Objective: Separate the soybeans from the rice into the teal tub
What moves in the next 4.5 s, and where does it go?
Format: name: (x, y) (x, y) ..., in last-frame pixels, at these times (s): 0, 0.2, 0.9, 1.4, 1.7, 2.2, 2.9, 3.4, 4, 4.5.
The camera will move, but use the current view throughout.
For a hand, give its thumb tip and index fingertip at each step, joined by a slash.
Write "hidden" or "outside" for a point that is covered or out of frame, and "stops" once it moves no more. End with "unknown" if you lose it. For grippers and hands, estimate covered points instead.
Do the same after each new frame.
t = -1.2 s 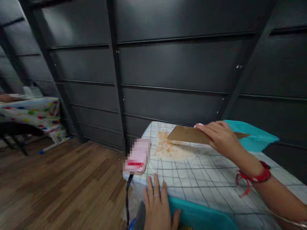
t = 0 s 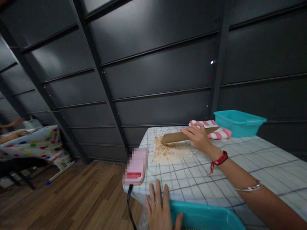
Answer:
brown cardboard strip: (189, 135) (189, 137) (192, 138) (190, 141) (189, 142) (189, 145) (186, 146) (185, 146) (184, 149) (185, 149)
loose yellow soybeans: (164, 148) (164, 149) (169, 152) (171, 155) (172, 157) (174, 159) (174, 160) (174, 160) (174, 162) (171, 164)
left hand: (173, 215)/(165, 186) (174, 213)/(165, 186) (177, 213)/(167, 185) (176, 211)/(167, 184) (176, 211)/(167, 184) (176, 210)/(167, 184) (176, 209)/(168, 184) (175, 208)/(167, 184) (175, 208)/(166, 183) (172, 208)/(165, 184)
right hand: (191, 134)/(180, 132) (191, 135)/(180, 133) (195, 135)/(185, 133) (193, 138)/(183, 137) (193, 139)/(182, 138) (191, 141)/(180, 140) (189, 142)/(179, 142) (187, 143)/(178, 144) (188, 146)/(179, 146) (188, 146)/(178, 147)

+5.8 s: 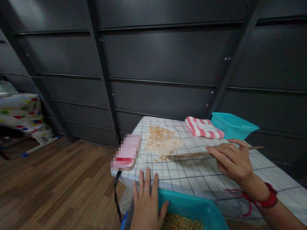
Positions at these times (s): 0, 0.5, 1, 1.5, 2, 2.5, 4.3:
brown cardboard strip: (207, 154) (214, 157) (210, 153) (214, 157) (209, 158) (214, 160) hidden
right hand: (217, 151)/(204, 147) (226, 155)/(212, 152) (218, 150)/(206, 148) (222, 155)/(210, 153) (218, 156)/(206, 154) (226, 157)/(212, 154) unknown

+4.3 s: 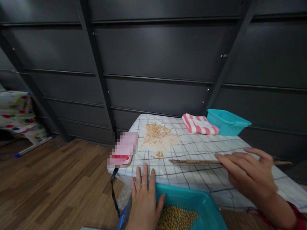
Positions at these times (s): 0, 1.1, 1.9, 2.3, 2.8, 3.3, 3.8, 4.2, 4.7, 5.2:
brown cardboard strip: hidden (193, 152) (195, 152) (196, 154) (196, 158) (207, 165) (224, 168) (218, 159) (206, 173) (217, 161)
loose yellow soybeans: (159, 155) (159, 156) (158, 157) (158, 159) (160, 165) (164, 173) (155, 157) stops

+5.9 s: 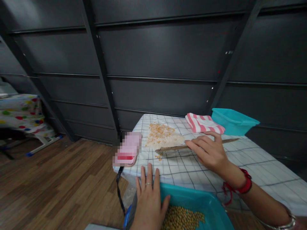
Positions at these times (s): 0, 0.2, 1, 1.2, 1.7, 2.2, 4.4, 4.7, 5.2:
brown cardboard strip: (192, 146) (188, 150) (191, 156) (193, 157) (194, 153) (196, 160) hidden (199, 153) (200, 141)
loose yellow soybeans: (159, 157) (158, 158) (158, 161) (158, 162) (159, 164) hidden (160, 131) stops
right hand: (195, 144)/(186, 144) (191, 147)/(183, 147) (196, 155)/(188, 156) (198, 156)/(190, 157) (199, 152)/(191, 154) (205, 160)/(194, 161) unknown

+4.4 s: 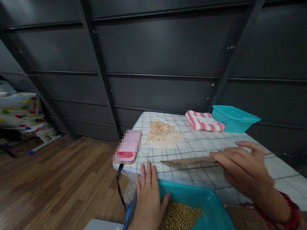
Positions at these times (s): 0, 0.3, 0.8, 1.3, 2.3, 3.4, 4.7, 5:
brown cardboard strip: hidden (199, 150) (200, 138) (203, 122) (205, 115) (196, 120) (206, 121) (208, 124)
loose yellow soybeans: (160, 130) (160, 130) (160, 130) (160, 130) (160, 130) (167, 131) (174, 136) (176, 137)
left hand: (161, 191)/(154, 166) (160, 191)/(154, 167) (159, 192)/(153, 167) (164, 192)/(160, 168) (164, 198)/(158, 170) (175, 198)/(166, 170) (178, 196)/(168, 168) (177, 195)/(168, 168)

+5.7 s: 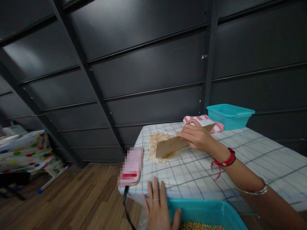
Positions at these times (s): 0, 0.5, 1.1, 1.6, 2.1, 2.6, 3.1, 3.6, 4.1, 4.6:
brown cardboard strip: (182, 141) (182, 142) (184, 141) (184, 144) (178, 150) (173, 154) (175, 159) (183, 161) (181, 164) (184, 165)
loose yellow soybeans: (166, 156) (166, 157) (168, 158) (166, 160) (159, 163) (154, 168) (155, 170) (156, 175) (155, 180) (156, 181)
left hand: (171, 210)/(161, 183) (171, 209)/(161, 183) (172, 207)/(162, 183) (170, 207)/(161, 183) (166, 209)/(157, 184) (163, 212)/(155, 185) stops
right hand: (184, 134)/(177, 138) (183, 135)/(176, 139) (183, 135)/(177, 137) (183, 139)/(177, 141) (176, 148)/(171, 150) (172, 156)/(168, 157) (177, 158)/(172, 161) (187, 158)/(180, 160) (187, 164)/(180, 165) (188, 163)/(181, 165)

